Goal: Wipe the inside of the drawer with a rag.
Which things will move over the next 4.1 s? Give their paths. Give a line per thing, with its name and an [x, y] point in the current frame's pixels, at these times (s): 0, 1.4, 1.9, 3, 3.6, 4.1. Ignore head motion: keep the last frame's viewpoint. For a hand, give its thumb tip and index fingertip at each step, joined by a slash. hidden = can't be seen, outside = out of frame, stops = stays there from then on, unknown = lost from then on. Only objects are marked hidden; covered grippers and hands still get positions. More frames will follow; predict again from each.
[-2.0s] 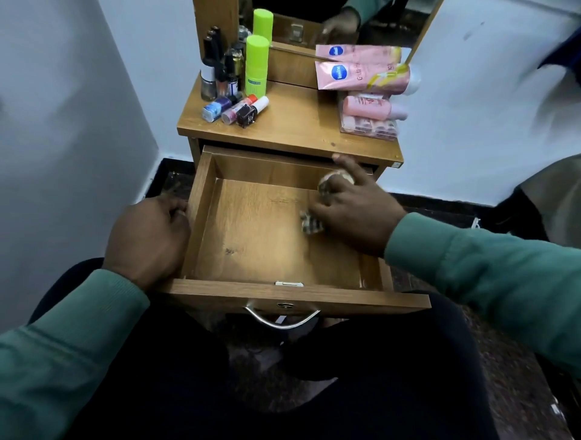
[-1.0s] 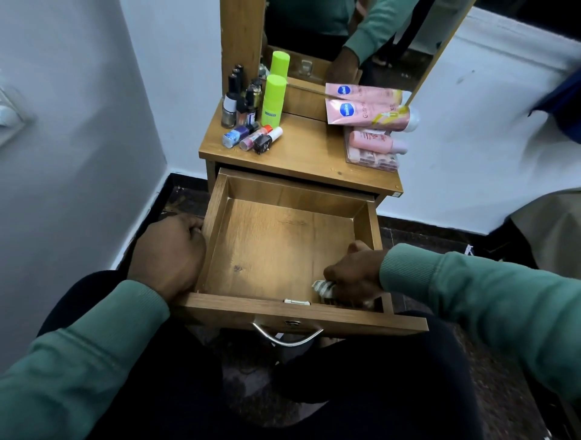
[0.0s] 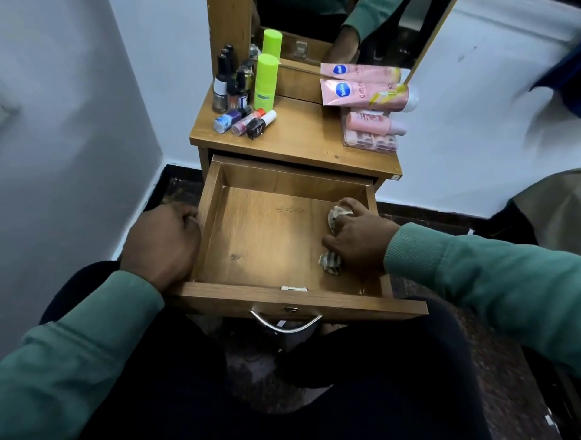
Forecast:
green and white checked rag: [335, 238] [334, 220] [335, 257] [303, 230] [312, 255] [352, 273]
left hand: [188, 216]/[203, 214] [192, 215]/[203, 212] [195, 217]/[203, 216] [288, 218]/[285, 206] [311, 247]/[326, 228] [344, 275]/[355, 266]
right hand: [341, 255]/[332, 243] [342, 229]/[336, 211] [344, 285]/[338, 275] [327, 209]/[334, 202] [369, 202]/[365, 202] [379, 199]/[378, 195]

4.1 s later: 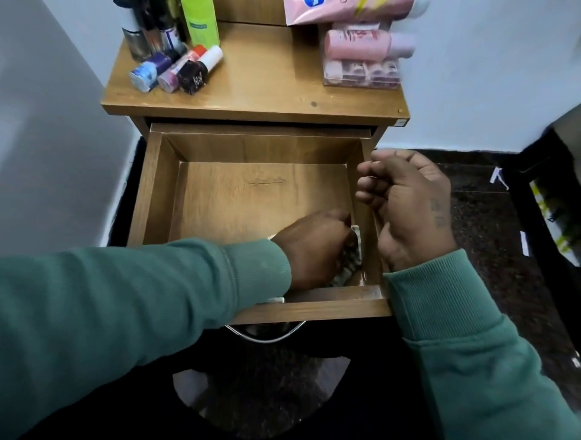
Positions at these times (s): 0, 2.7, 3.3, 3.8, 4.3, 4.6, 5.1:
green and white checked rag: [350, 255] hidden [232, 247] [228, 277] [357, 277] [385, 282] [371, 185]
right hand: [377, 159]/[374, 153] [344, 179]/[332, 176] [206, 236]/[204, 185] [226, 278]/[206, 284] [355, 264]/[337, 269] [379, 278]/[351, 285] [370, 175]/[352, 145]

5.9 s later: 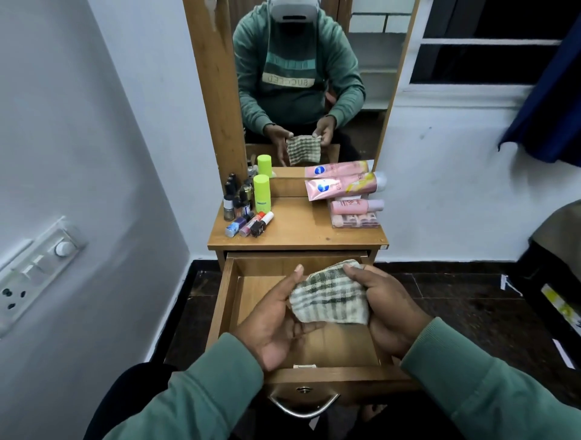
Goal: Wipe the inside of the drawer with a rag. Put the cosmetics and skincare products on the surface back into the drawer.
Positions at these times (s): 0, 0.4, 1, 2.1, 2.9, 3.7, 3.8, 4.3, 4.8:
green and white checked rag: [330, 296] [327, 291] [324, 281] [300, 218] [298, 204] [295, 208] stops
left hand: [308, 270]/[327, 292] [312, 296]/[267, 247] [318, 305]/[310, 292] [299, 234]/[290, 205] [293, 229]/[293, 201] [295, 247]/[294, 212] [292, 257]/[291, 224] [259, 270]/[262, 244] [242, 238]/[241, 218]
right hand: [342, 270]/[336, 275] [337, 287]/[344, 255] [334, 269]/[333, 258] [309, 236]/[309, 213] [303, 234]/[302, 207] [302, 242]/[304, 216] [297, 255]/[295, 226] [266, 266]/[266, 239] [251, 234]/[247, 212]

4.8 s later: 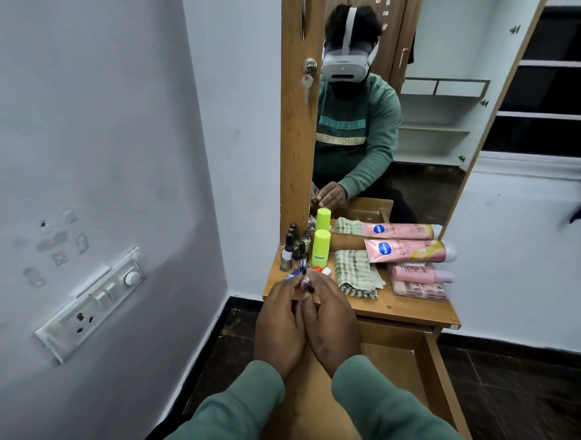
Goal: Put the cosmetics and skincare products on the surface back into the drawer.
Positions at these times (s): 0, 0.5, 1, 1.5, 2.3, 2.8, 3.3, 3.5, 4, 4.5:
lime green bottle: [320, 249] [320, 249] [319, 246] [319, 246] [353, 295] [349, 346] [348, 339] stops
left hand: [302, 295]/[303, 273] [284, 257]/[280, 240] [292, 254]/[282, 235] [299, 249]/[297, 229] [354, 309]/[350, 284] [352, 362]/[348, 341] [347, 358]/[349, 339] [346, 359]/[347, 340] [346, 362]/[346, 345] [343, 357]/[345, 343]
right hand: [311, 293]/[309, 268] [299, 257]/[301, 244] [307, 253]/[321, 235] [313, 244]/[324, 228] [350, 301]/[358, 273] [353, 363]/[356, 344] [347, 362]/[352, 348] [352, 365]/[353, 350] [352, 366]/[355, 348] [350, 360]/[351, 347]

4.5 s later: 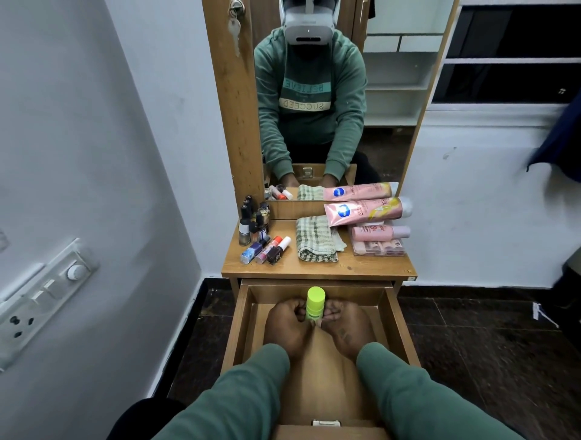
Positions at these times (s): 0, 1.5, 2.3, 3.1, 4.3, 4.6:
pink nail polish with orange cap: [268, 249] [268, 248] [267, 270] [327, 325] [321, 321] [322, 321]
left hand: [310, 322]/[312, 309] [265, 258]/[258, 255] [257, 285]/[253, 287] [313, 342]/[314, 336] [312, 341]/[317, 336] [314, 341]/[319, 334]
right hand: [318, 323]/[318, 312] [288, 317]/[285, 316] [294, 303]/[302, 265] [322, 341]/[326, 336] [323, 339]/[326, 328] [323, 337]/[327, 328]

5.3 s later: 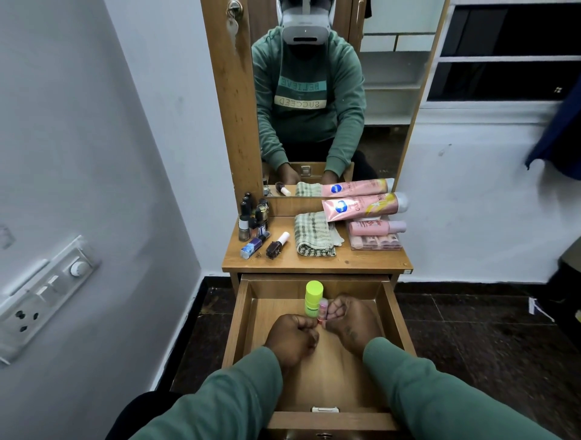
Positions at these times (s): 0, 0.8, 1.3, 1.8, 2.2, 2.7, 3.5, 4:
blue and purple nail polish with black cap: [253, 245] [253, 245] [252, 244] [248, 248] [274, 282] [307, 314] [312, 313] [312, 313]
left hand: [312, 340]/[317, 327] [280, 286]/[286, 289] [248, 253]/[233, 241] [241, 256]/[237, 257] [268, 297]/[271, 298] [302, 329]/[306, 322] [307, 325]/[306, 317] [307, 325]/[304, 316]
right hand: [324, 328]/[328, 318] [308, 309]/[309, 302] [266, 276]/[259, 267] [264, 277]/[262, 268] [269, 288]/[271, 288] [314, 341]/[311, 337] [321, 331]/[331, 314] [323, 333]/[330, 315]

